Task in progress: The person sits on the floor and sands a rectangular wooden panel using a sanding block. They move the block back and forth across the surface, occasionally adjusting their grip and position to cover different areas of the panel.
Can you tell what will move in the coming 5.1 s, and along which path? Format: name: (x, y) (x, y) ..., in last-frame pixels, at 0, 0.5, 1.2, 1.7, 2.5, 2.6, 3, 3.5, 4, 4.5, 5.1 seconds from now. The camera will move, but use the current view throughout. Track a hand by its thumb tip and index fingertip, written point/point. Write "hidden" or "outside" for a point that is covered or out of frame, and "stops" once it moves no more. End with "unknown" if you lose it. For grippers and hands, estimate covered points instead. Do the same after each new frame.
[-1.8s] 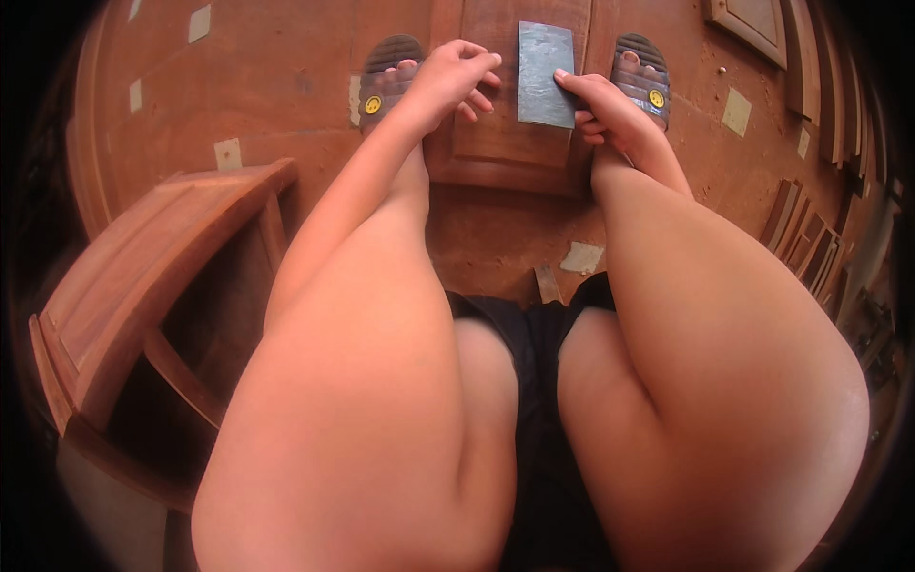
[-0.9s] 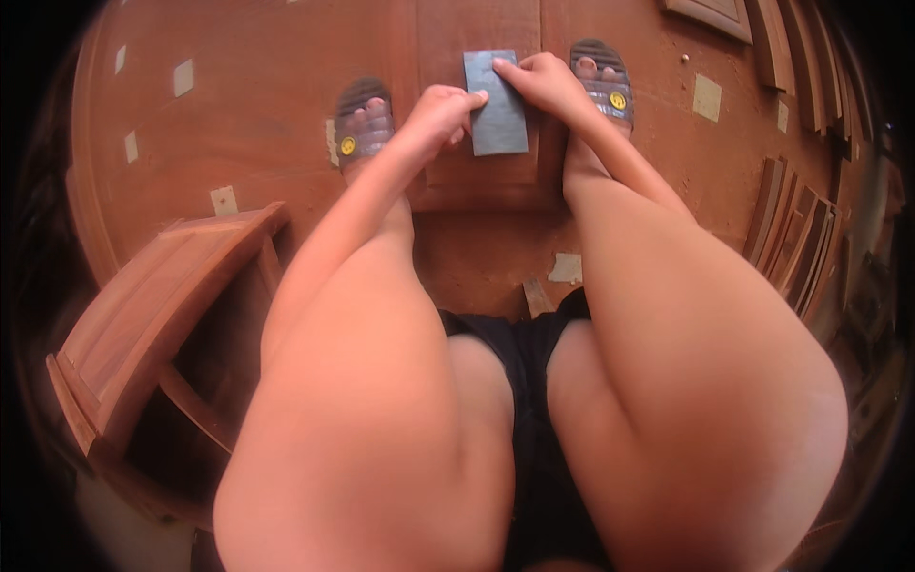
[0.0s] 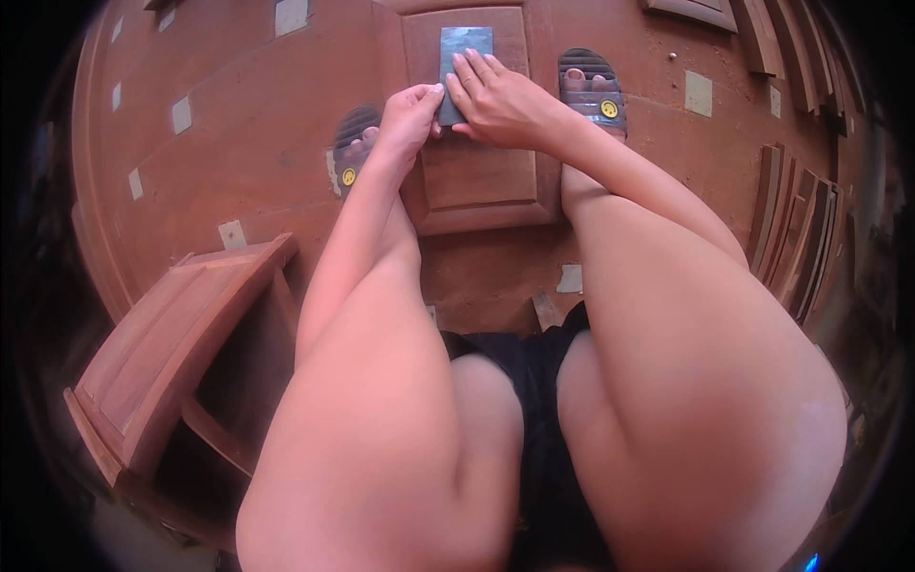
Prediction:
flat blue-grey rectangular sanding pad: (466, 76) (477, 86) (502, 98) (507, 100) (498, 70) (501, 67) (498, 51) (497, 70) (508, 81) (486, 54) (464, 97)
left hand: (447, 86)/(455, 101) (472, 105)/(472, 120) (453, 114)/(441, 59) (460, 110)/(445, 52) (457, 114)/(442, 57) (459, 112)/(444, 55) (459, 110)/(441, 51) (457, 110)/(436, 53) (459, 110)/(435, 52) (460, 109)/(429, 48) (439, 112)/(376, 69)
right hand: (466, 120)/(465, 72) (484, 106)/(466, 72) (509, 113)/(492, 79) (519, 112)/(496, 76) (497, 91)/(487, 56) (497, 90)/(487, 55) (486, 80)/(480, 46) (490, 89)/(483, 54) (494, 93)/(490, 58) (475, 78)/(470, 41) (460, 115)/(444, 83)

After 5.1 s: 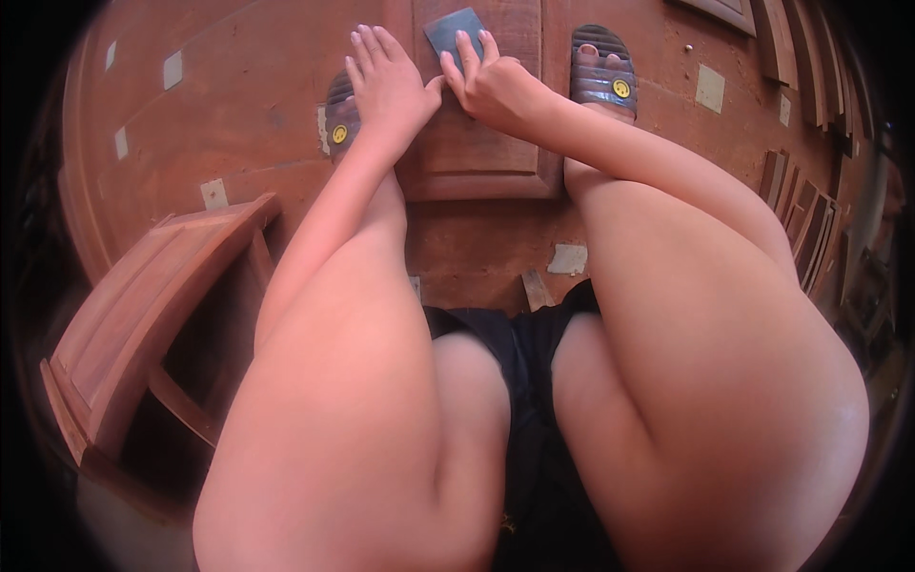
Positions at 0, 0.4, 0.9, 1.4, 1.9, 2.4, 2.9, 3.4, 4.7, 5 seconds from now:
flat blue-grey rectangular sanding pad: (466, 60) (466, 52) (472, 27) (478, 31) (485, 51) (480, 54) (481, 28) (489, 12) (531, 14) (524, 22)
left hand: (437, 74)/(376, 26) (446, 76)/(389, 27) (443, 71)/(408, 22) (445, 72)/(411, 25) (448, 71)/(410, 24) (448, 73)/(410, 24) (455, 74)/(412, 24) (457, 71)/(416, 22) unknown
right hand: (460, 79)/(447, 44) (467, 73)/(450, 37) (461, 57)/(458, 19) (460, 74)/(459, 29) (477, 73)/(463, 37) (474, 73)/(457, 40) (474, 53)/(462, 18) (478, 34)/(467, 0) (509, 47)/(512, 13) (510, 53)/(507, 19)

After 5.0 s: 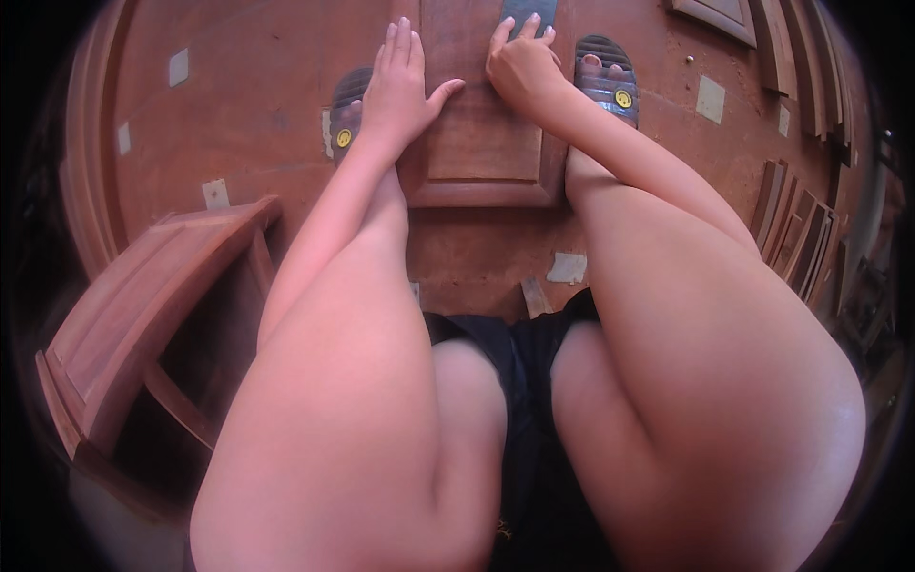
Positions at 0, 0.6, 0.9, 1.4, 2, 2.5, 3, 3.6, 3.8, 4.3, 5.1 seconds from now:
flat blue-grey rectangular sanding pad: (526, 31) (522, 54) (526, 30) (524, 40) (527, 46) (525, 25) (521, 26) (511, 49) (526, 26) (510, 46) (512, 40)

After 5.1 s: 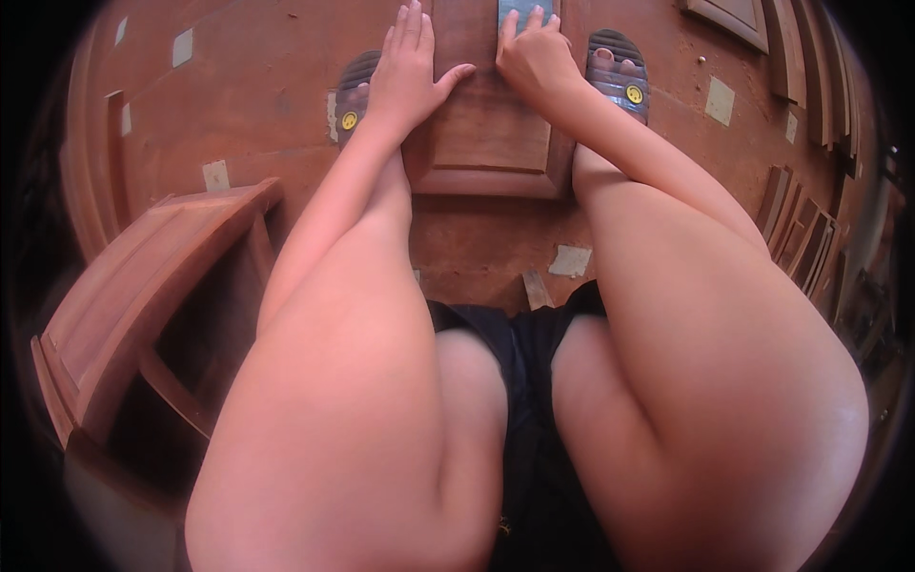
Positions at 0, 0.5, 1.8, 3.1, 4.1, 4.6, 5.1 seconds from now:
flat blue-grey rectangular sanding pad: (525, 30) (528, 43) (524, 19) (484, 42) (463, 16) (503, 32) (630, 20)
left hand: (470, 68)/(424, 15) (470, 68)/(425, 14) (489, 76)/(484, 13) (477, 70)/(500, 43) (461, 47)/(475, 17) (422, 34)/(422, 24) (418, 47)/(419, 26)
right hand: (516, 50)/(511, 16) (528, 61)/(525, 30) (516, 54)/(508, 25) (488, 82)/(492, 62) (490, 46)/(475, 23) (516, 25)/(522, 23) (666, 28)/(655, 23)

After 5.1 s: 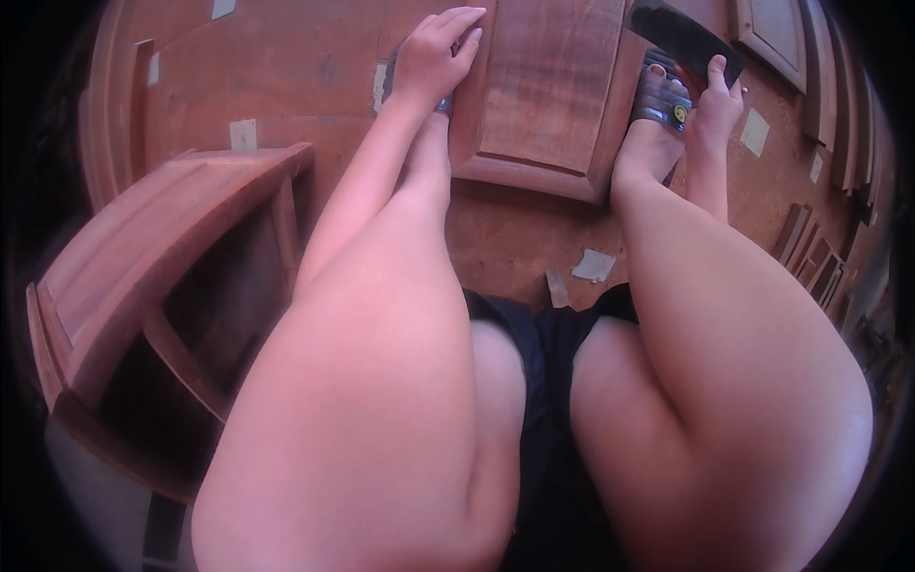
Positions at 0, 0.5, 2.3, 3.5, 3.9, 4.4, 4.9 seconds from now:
flat blue-grey rectangular sanding pad: (686, 43) (679, 55) (679, 58) (678, 69) (686, 67) (596, 80) (592, 82)
left hand: (480, 31)/(485, 10) (517, 55)/(533, 21) unknown
right hand: (720, 57)/(709, 50) (706, 68)/(699, 64) (704, 77)/(693, 69) (698, 86)/(688, 81) (695, 79)/(687, 71) (612, 106)/(587, 57) (605, 120)/(603, 50)

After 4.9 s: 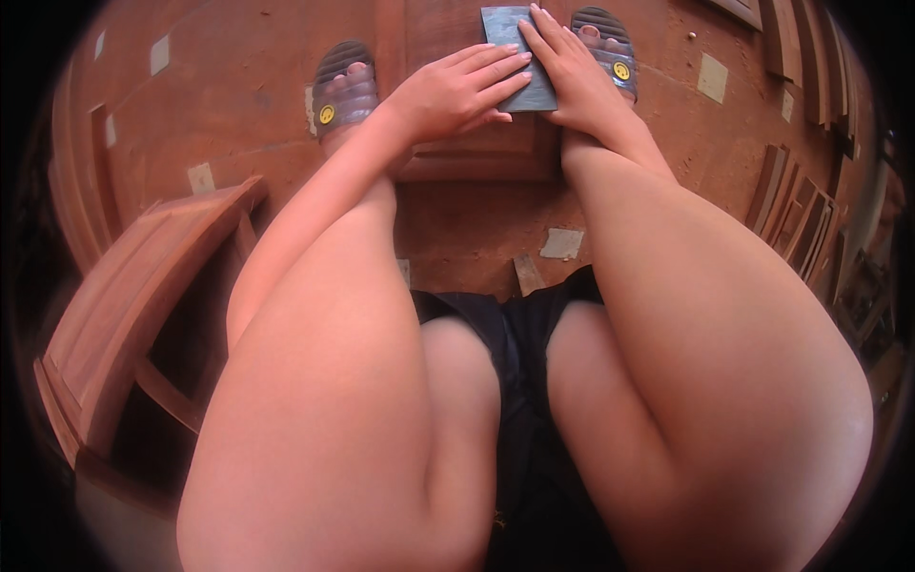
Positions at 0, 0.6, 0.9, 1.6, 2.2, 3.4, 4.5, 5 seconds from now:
flat blue-grey rectangular sanding pad: (519, 59) (510, 46) (509, 46) (511, 66) (507, 56) (494, 13) (503, 27) (503, 39)
left hand: (497, 113)/(529, 73) (481, 94)/(509, 61) (482, 91)/(509, 62) (487, 108)/(508, 81) (483, 104)/(498, 74) (475, 62)/(494, 41) (369, 77)/(344, 37) (200, 443)/(180, 412)
right hand: (543, 94)/(524, 23) (523, 103)/(518, 33) (518, 97)/(516, 39) (519, 120)/(506, 47) (511, 113)/(504, 33) (503, 49)/(501, 3) (500, 31)/outside outside

